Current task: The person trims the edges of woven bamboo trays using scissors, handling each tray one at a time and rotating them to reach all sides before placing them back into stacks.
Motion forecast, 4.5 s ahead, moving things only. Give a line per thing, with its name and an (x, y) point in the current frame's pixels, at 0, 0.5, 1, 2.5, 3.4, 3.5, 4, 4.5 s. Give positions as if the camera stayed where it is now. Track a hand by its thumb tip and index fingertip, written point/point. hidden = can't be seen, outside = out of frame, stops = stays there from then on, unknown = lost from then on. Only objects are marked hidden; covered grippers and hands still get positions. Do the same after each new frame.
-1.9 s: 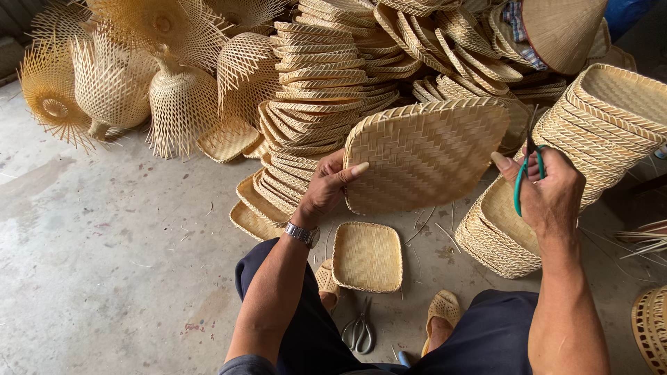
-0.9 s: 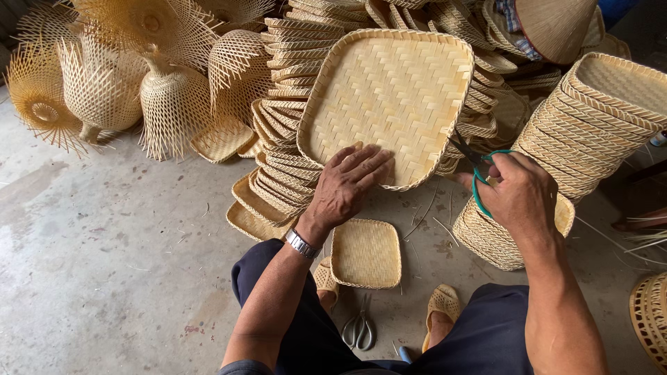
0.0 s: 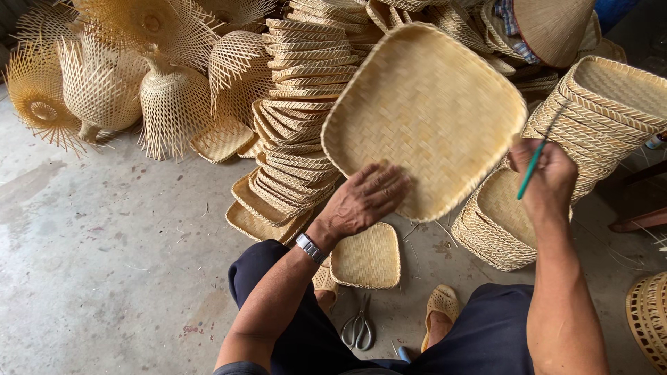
green-handled scissors: (539, 154) (572, 154) (512, 180) (461, 183) (482, 175) (498, 168) (483, 181) (562, 191)
square woven bamboo tray: (422, 122) (460, 132) (432, 141) (407, 159) (399, 160) (402, 152) (405, 143) (491, 156)
left hand: (390, 205)/(408, 193) (370, 171)/(370, 145) (359, 157)/(369, 147) (379, 166)/(378, 149) (363, 164)/(366, 152) (350, 156)/(352, 144) (332, 148)/(338, 141) (361, 173)/(359, 174)
right hand: (517, 144)/(517, 161) (543, 145)/(544, 154) (491, 164)/(514, 169) (445, 189)/(474, 184) (459, 176)/(489, 178) (473, 173)/(504, 182) (470, 181)/(487, 188) (550, 190)/(561, 199)

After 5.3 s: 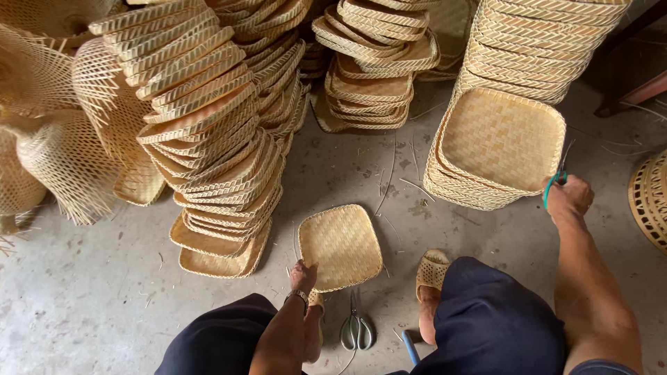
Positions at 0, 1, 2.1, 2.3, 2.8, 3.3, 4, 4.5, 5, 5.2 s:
green-handled scissors: (555, 179) (558, 182) (416, 167) (426, 158) (427, 162) (437, 167) (382, 219) (397, 227) (403, 182) (414, 173)
square woven bamboo tray: (502, 141) (494, 143) (416, 300) stops
square woven bamboo tray: (340, 248) (341, 246) (266, 175) (263, 165) (287, 178) (311, 193) (255, 228) (231, 204) (259, 208) (281, 203)
left hand: (319, 259)/(302, 256) (310, 259)/(308, 264) (206, 208)/(214, 186) (201, 211)/(203, 185) (223, 212)/(183, 182) (266, 211)/(236, 176) (202, 196)/(205, 210) (168, 201)/(183, 207) (194, 202)/(210, 200) (196, 217)/(165, 191)
right hand: (543, 175)/(553, 184) (539, 169)/(554, 187) (389, 178)/(391, 170) (387, 171)/(398, 170) (393, 172)/(405, 181) (403, 174)/(417, 174) (377, 228)/(403, 219) (367, 232)/(383, 226) (373, 188)/(392, 202) (387, 183)/(395, 193)

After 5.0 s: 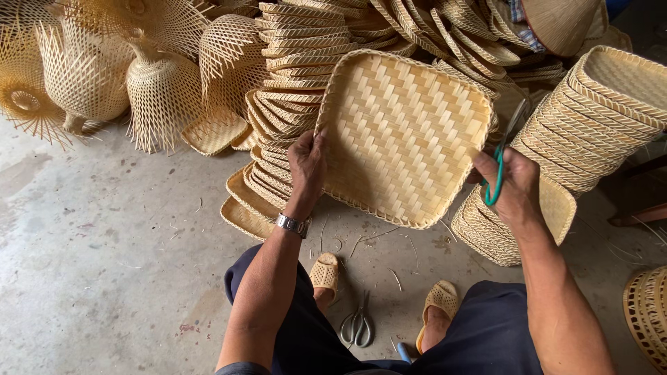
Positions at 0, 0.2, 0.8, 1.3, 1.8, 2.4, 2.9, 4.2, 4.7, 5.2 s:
green-handled scissors: (500, 158) (513, 153) (546, 148) (520, 158) (520, 149) (510, 158) (512, 168) (558, 240) (567, 234) (460, 240)
square woven bamboo tray: (403, 138) (416, 141) (431, 146) (422, 137) (416, 129) (394, 123) (435, 122) (521, 193) (522, 194) (528, 194)
left hand: (321, 133)/(329, 138) (338, 137)/(318, 113) (393, 190)/(398, 175) (342, 144)/(354, 134) (334, 135)/(348, 125) (391, 184)/(402, 168) (421, 201)/(443, 177) (393, 197)/(398, 178) (381, 206)/(382, 181) (360, 223)/(357, 199)
right hand: (476, 157)/(482, 175) (488, 156)/(491, 165) (535, 143)/(517, 154) (497, 159)/(498, 160) (491, 153)/(498, 154) (495, 148)/(488, 162) (503, 165)/(512, 183) (548, 235)/(549, 242) (556, 222)/(566, 240) (452, 255)/(467, 239)

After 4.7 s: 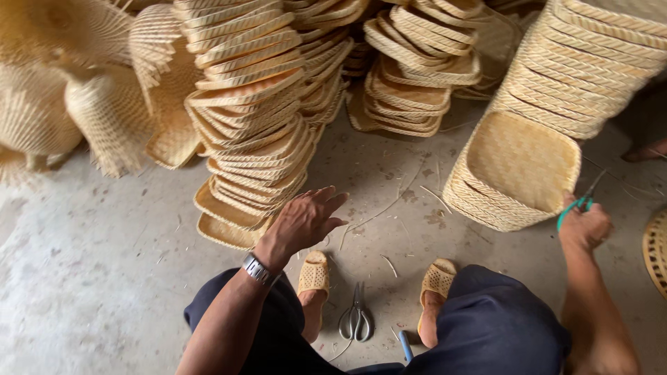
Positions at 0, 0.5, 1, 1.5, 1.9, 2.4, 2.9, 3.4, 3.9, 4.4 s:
green-handled scissors: (579, 203) (439, 250) (396, 260) (396, 267) (388, 273) (386, 271) (386, 273) (384, 272) (385, 265) (384, 264)
square woven bamboo tray: hidden hidden hidden hidden hidden (251, 53) (254, 50) (260, 52) (258, 66) (233, 92)
left hand: (344, 224)/(343, 194) (335, 236)/(330, 208) (319, 227)/(307, 216) (264, 150)/(260, 147) (251, 91)/(230, 67) (249, 71)/(249, 38) (258, 72)/(247, 36) (271, 95)/(256, 68) (261, 114)/(248, 81) (246, 146)/(228, 121)
right hand: (565, 191)/(579, 210) (431, 269)/(448, 247) (402, 277)/(413, 255) (404, 281)/(415, 258) (404, 278)/(401, 261) (401, 285)/(405, 258) (396, 270)/(413, 262) (395, 279)/(413, 261) (400, 278)/(405, 258) (396, 277)/(406, 258)

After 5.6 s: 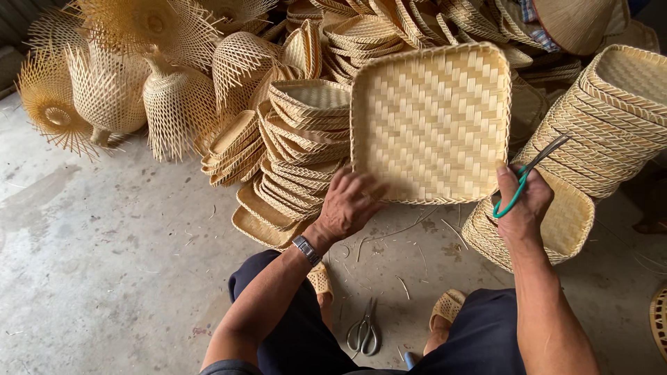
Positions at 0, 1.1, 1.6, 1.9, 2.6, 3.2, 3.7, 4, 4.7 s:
green-handled scissors: (523, 175) (488, 198) (523, 184) (507, 191) (486, 185) (505, 178) (502, 185) (489, 190) (495, 183)
square woven bamboo tray: (430, 125) (390, 207) (400, 189) (394, 174) (384, 119) (420, 147) (423, 159) (429, 165) (422, 157)
left hand: (380, 205)/(385, 185) (370, 157)/(345, 129) (337, 154)/(344, 152) (328, 149)/(333, 150) (316, 147)/(320, 137) (415, 213)/(390, 155) (394, 200)/(399, 189) (391, 204)/(398, 191) (398, 215)/(406, 189)
right hand: (501, 168)/(503, 175) (465, 205)/(469, 202) (501, 176)/(503, 181) (484, 184)/(489, 182) (465, 179)/(462, 178) (482, 171)/(482, 175) (478, 178)/(498, 180) (473, 182)/(502, 185) (476, 184)/(497, 192)

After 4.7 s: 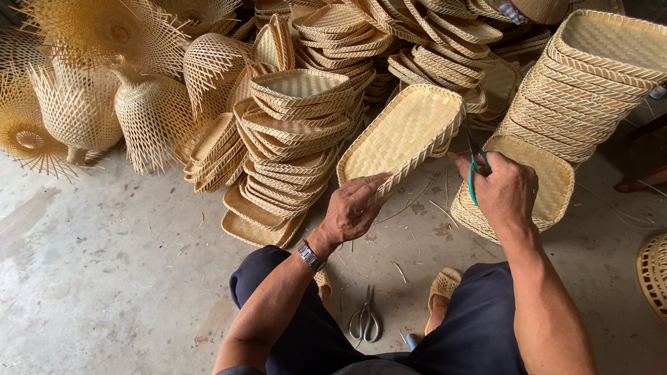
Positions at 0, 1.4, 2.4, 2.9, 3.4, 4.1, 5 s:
green-handled scissors: (475, 158) (482, 155) (416, 238) (420, 222) (444, 180) (412, 203) (402, 184)
square woven bamboo tray: (401, 141) (405, 177) (403, 157) (401, 148) (406, 146) (404, 144) (382, 128)
left hand: (385, 201)/(389, 175) (352, 186)/(363, 183) (328, 168)/(341, 160) (323, 164)/(337, 155) (325, 165)/(340, 158) (328, 167)/(340, 156) (317, 164)/(328, 154)
right hand: (458, 161)/(479, 167) (476, 162)/(500, 161) (411, 252)/(436, 242) (417, 237)/(444, 230) (425, 188)/(442, 205) (407, 211)/(418, 215) (392, 191)/(414, 202)

